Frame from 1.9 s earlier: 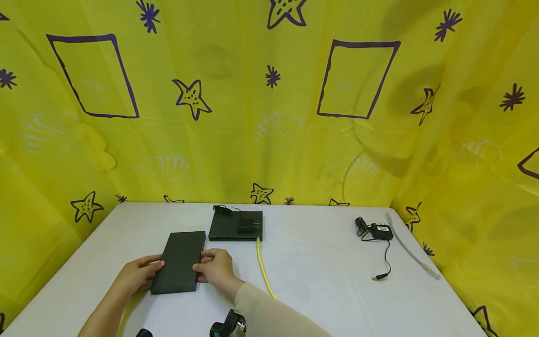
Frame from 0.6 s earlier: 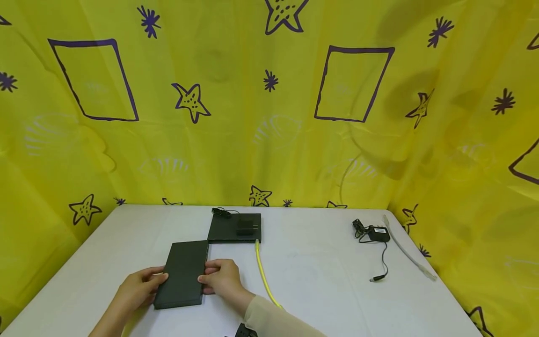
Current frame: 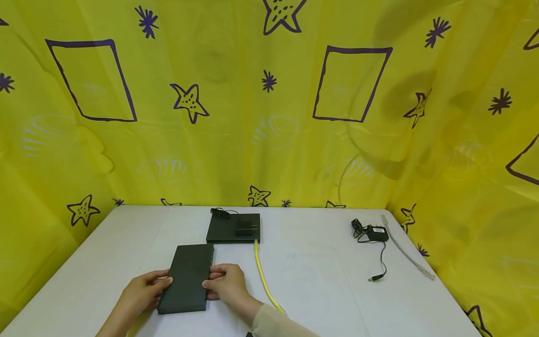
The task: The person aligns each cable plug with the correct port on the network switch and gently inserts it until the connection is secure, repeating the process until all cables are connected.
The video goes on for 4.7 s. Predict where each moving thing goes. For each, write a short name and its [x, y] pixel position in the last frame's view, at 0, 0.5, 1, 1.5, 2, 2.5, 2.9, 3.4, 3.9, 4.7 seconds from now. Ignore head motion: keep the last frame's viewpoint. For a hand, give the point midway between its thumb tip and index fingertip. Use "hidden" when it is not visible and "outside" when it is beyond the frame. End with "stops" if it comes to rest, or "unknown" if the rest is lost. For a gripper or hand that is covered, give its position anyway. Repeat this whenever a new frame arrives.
plain black network switch: [187, 278] [192, 279] [196, 280] [200, 280] [205, 280] [207, 279] [209, 280] [212, 281] [218, 281] [233, 280]
left hand: [176, 276] [180, 277] [184, 278] [188, 278] [193, 278] [195, 278] [197, 278] [200, 280] [206, 279] [220, 278]
right hand: [208, 280] [213, 282] [218, 283] [222, 283] [226, 282] [228, 283] [230, 284] [234, 284] [241, 284] [255, 282]

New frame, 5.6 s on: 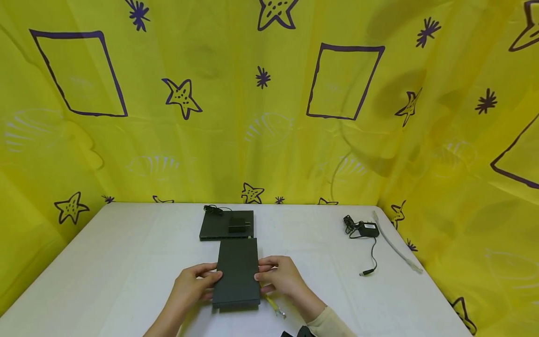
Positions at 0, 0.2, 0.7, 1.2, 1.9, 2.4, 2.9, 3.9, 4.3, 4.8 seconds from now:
plain black network switch: [237, 271] [239, 269] [247, 266] [255, 262] [262, 258] [267, 256] [272, 254] [281, 249] [284, 249] [287, 248]
left hand: [224, 270] [226, 269] [234, 266] [241, 261] [249, 258] [254, 256] [260, 254] [270, 250] [272, 249] [276, 248]
right hand: [258, 273] [261, 272] [269, 267] [276, 262] [283, 259] [288, 257] [293, 254] [302, 250] [304, 250] [307, 249]

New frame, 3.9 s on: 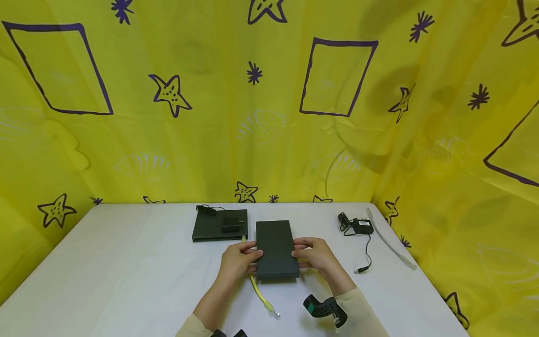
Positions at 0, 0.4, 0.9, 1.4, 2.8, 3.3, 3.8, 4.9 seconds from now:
plain black network switch: [275, 249] [278, 248] [281, 248] [284, 247] stops
left hand: [264, 250] [267, 249] [270, 248] [273, 247] [273, 251] [273, 252] [274, 251] [201, 216]

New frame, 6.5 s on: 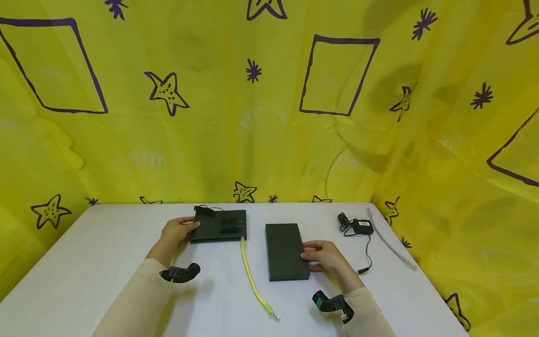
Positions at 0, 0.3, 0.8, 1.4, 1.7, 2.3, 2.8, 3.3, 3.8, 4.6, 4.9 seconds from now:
black network switch with yellow cable and adapter: [219, 226] [218, 226] [218, 226] [219, 226] [219, 226] [219, 226] [218, 226] [217, 227] [211, 227] [199, 228] [195, 229]
left hand: [199, 222] [198, 222] [199, 222] [199, 222] [199, 222] [199, 222] [198, 223] [196, 224] [190, 224] [176, 225] [172, 225]
right hand: [306, 252] [305, 251] [289, 229] [258, 225] [252, 226] [248, 228] [248, 228] [246, 229] [241, 229] [228, 231] [223, 231]

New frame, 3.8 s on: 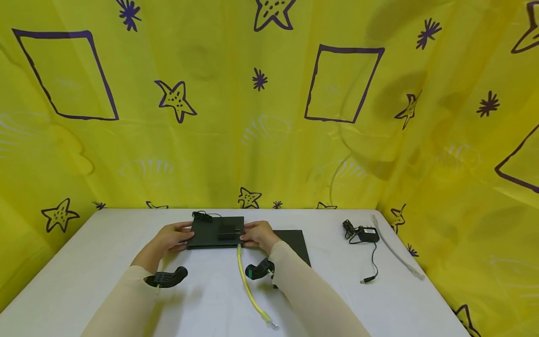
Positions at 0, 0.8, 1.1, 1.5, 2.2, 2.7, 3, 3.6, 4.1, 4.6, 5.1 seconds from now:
black network switch with yellow cable and adapter: [216, 232] [204, 233] [200, 234] [194, 234] stops
left hand: [195, 229] [182, 229] [177, 230] [172, 230] [171, 230] [171, 230] [171, 230] [171, 230] [171, 231] [193, 218] [269, 243]
right hand: [245, 235] [232, 236] [228, 236] [223, 236] [229, 232] [280, 224] [308, 242] [312, 266] stops

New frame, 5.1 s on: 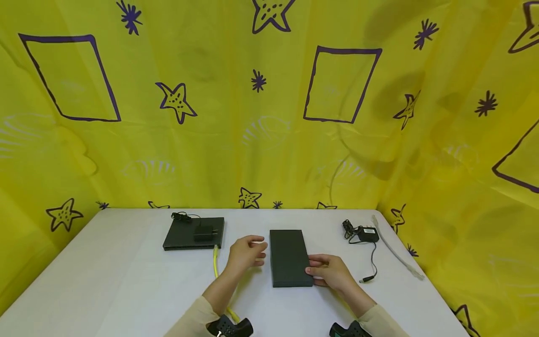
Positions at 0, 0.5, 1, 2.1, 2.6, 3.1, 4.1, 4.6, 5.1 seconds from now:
left hand: [268, 242] [279, 254] [279, 256] [279, 256] [280, 261] [279, 265] [268, 254] stops
right hand: [311, 266] [310, 266] [310, 266] [303, 233] [303, 235] [303, 235] [310, 242] [299, 230] [295, 234]

